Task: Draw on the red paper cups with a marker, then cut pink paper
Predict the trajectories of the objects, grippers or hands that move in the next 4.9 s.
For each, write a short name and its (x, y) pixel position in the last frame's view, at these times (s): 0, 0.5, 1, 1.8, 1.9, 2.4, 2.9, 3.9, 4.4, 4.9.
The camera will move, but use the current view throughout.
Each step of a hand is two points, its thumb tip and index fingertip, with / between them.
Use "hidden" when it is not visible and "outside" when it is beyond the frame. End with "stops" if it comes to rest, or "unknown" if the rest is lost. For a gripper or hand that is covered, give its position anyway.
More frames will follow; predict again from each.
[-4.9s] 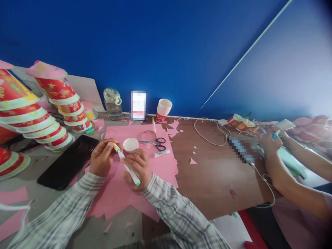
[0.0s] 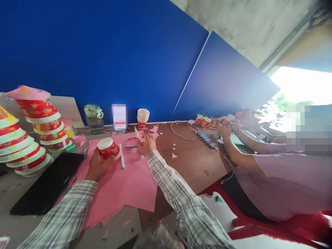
white marker with yellow end: (137, 134) (136, 133) (136, 131) (126, 154) (129, 154) (142, 138) (137, 146) (132, 155) (128, 161) (127, 162)
yellow marker cap: (135, 127) (132, 127) (130, 127) (111, 155) (113, 156) hidden hidden hidden hidden hidden
right hand: (138, 140)/(141, 133) (135, 135)/(137, 129) (140, 133)/(138, 131) (133, 155)/(126, 151) (132, 156)/(125, 152) (145, 138)/(141, 135) (133, 147)/(131, 142) (130, 154)/(125, 151) (124, 160)/(120, 154) (122, 162)/(118, 156)

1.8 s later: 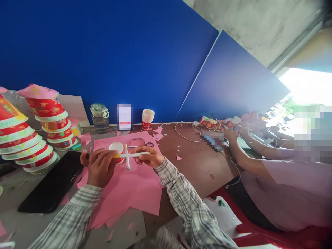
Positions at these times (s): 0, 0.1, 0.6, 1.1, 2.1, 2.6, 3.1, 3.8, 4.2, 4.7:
white marker with yellow end: (132, 155) (135, 155) (148, 139) (142, 147) (138, 156) (134, 161) (132, 163) (131, 166) stops
right hand: (139, 157)/(132, 152) (139, 158)/(131, 153) (151, 139)/(147, 136) (139, 148)/(137, 143) (135, 155)/(131, 152) (130, 161)/(126, 155) (128, 163)/(124, 157) stops

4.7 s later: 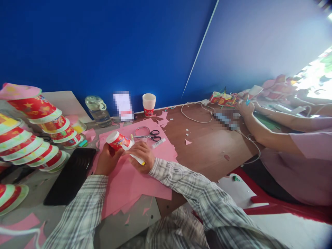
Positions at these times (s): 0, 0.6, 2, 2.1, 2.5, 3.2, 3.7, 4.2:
right hand: (132, 158)/(126, 151) (132, 157)/(127, 150) (133, 156)/(131, 151) (133, 156)/(131, 152) (135, 154)/(132, 150) (133, 156)/(130, 150) (134, 154)/(131, 150) (135, 153)/(132, 148)

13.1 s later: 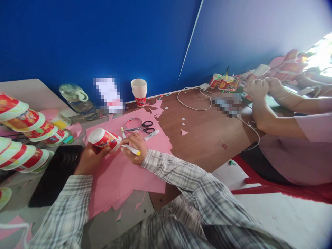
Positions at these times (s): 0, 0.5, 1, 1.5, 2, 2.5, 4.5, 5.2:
white marker with yellow end: (131, 149) (129, 153) (130, 151) (130, 149) (131, 149) (130, 149) (130, 147) (126, 156)
right hand: (123, 148)/(120, 147) (120, 151)/(117, 150) (121, 149)/(118, 148) (121, 149)/(119, 147) (122, 147)/(119, 145) (122, 148)/(120, 146) (122, 147)/(121, 144) (118, 156)/(115, 152)

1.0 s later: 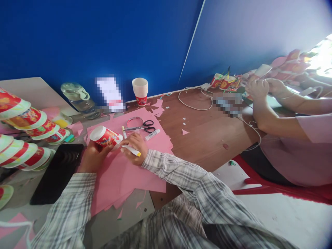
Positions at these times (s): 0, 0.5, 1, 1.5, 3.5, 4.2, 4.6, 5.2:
right hand: (123, 148)/(119, 146) (122, 148)/(120, 146) (123, 146)/(121, 144) (123, 147)/(121, 145) (124, 146)/(122, 143) (120, 155)/(117, 151) (124, 145)/(123, 142) unknown

